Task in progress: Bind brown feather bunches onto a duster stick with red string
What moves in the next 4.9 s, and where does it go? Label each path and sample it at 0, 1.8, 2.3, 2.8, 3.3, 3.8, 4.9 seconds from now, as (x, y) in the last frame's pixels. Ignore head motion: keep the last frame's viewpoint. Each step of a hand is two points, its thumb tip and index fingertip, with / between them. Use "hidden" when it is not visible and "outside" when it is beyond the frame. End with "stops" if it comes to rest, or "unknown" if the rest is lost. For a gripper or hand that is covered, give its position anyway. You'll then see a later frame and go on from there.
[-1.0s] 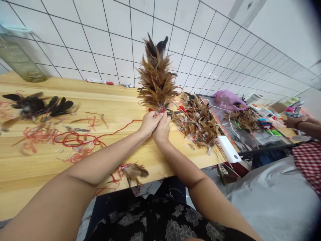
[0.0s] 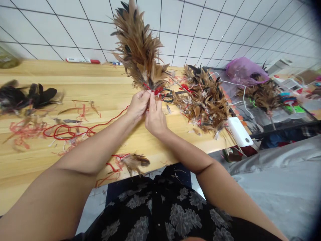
brown feather duster on a stick: (139, 50) (123, 60) (147, 55) (151, 54) (164, 67) (164, 60) (160, 55)
left hand: (153, 88)/(148, 97) (166, 98)/(163, 101) (157, 99)/(154, 103) unknown
right hand: (148, 110)/(149, 92) (164, 99)/(160, 97) (150, 105)/(151, 102) (154, 98)/(157, 102) (156, 101)/(157, 104) (158, 102)/(160, 103) (161, 97)/(164, 99)

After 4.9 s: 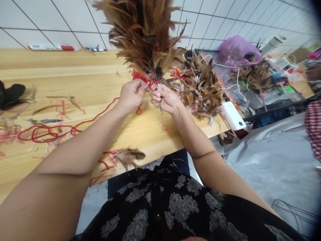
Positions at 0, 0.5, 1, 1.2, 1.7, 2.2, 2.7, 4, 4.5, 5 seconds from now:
brown feather duster on a stick: (143, 32) (137, 38) (91, 68) (100, 53) (120, 37) (166, 38) (143, 30) (122, 35) (153, 2) hidden
small brown feather bunch: hidden hidden hidden hidden (159, 88) (152, 84) (143, 78) (151, 74) (157, 67) hidden
right hand: (150, 85)/(154, 88) (150, 84)/(153, 89) (120, 100)/(130, 109) (122, 94)/(134, 104) (138, 83)/(143, 91) (163, 68)/(163, 83) (159, 85)/(157, 88) (152, 86)/(155, 95) (165, 78)/(170, 89) unknown

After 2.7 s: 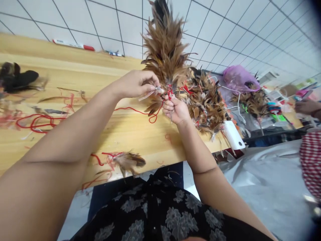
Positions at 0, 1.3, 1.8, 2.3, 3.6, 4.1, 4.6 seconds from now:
brown feather duster on a stick: (166, 48) (146, 48) (180, 30) hidden (132, 92) (201, 39) (207, 40)
long red string: (43, 123) (43, 123) (48, 124) (47, 124) (109, 97) (106, 93) (130, 102)
small brown feather bunch: (156, 87) (164, 85) (171, 80) hidden hidden hidden hidden
left hand: (157, 90)/(156, 89) (162, 95)/(166, 88) (170, 93)/(168, 92) (163, 95)/(158, 99) (136, 68)/(132, 69) (139, 84)/(124, 84) (150, 90)/(154, 79)
right hand: (169, 96)/(167, 98) (162, 96)/(164, 104) (176, 90)/(179, 101) unknown

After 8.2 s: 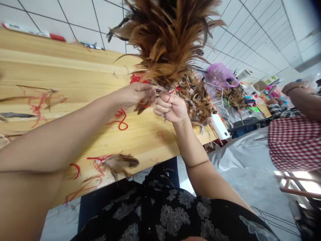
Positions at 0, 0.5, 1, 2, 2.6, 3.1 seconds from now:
brown feather duster on a stick: (168, 40) (157, 41) (151, 42) (180, 41) (175, 42) (182, 43)
long red string: (120, 119) (124, 123) (124, 124) (123, 126) hidden hidden
left hand: (159, 91)/(152, 98) (142, 68)/(144, 69) unknown
right hand: (159, 93)/(169, 100) (164, 87)/(166, 96) (163, 84)/(163, 96) (177, 74)/(172, 86) (167, 80)/(160, 89) (175, 78)/(169, 87)

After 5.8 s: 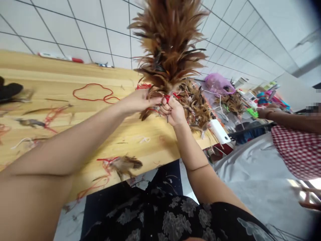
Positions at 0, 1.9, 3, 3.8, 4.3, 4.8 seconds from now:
brown feather duster on a stick: (170, 47) (144, 65) (101, 84) (124, 67) (134, 60) (131, 54)
brown feather bunch with red tie: hidden hidden (173, 105) (129, 67) (155, 95) (155, 90)
left hand: (164, 100)/(161, 100) (158, 99)/(153, 103) (168, 108)/(168, 109) (133, 62)/(130, 61) (151, 104)/(153, 103) (152, 101)/(155, 98)
right hand: (167, 90)/(166, 102) (153, 101)/(154, 109) (129, 108)/(126, 119) unknown

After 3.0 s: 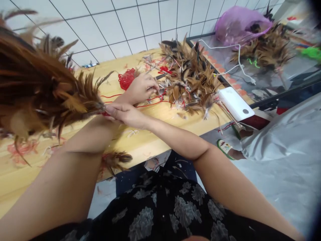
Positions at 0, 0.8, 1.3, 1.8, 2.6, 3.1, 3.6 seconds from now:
brown feather duster on a stick: (43, 90) (70, 60) (83, 45) (73, 38) (64, 29) outside (101, 13)
long red string: (150, 100) (150, 100) (150, 100) (150, 100) (150, 100) (81, 98) (85, 97)
brown feather bunch with red tie: (161, 86) (76, 57) (124, 81) (124, 75) (121, 71) (111, 73) hidden
left hand: (156, 91)/(159, 92) (74, 49)/(74, 49) (124, 94)/(127, 92) (126, 90)/(128, 84) (124, 87)/(119, 74) (122, 88)/(124, 81) (132, 93)/(136, 99)

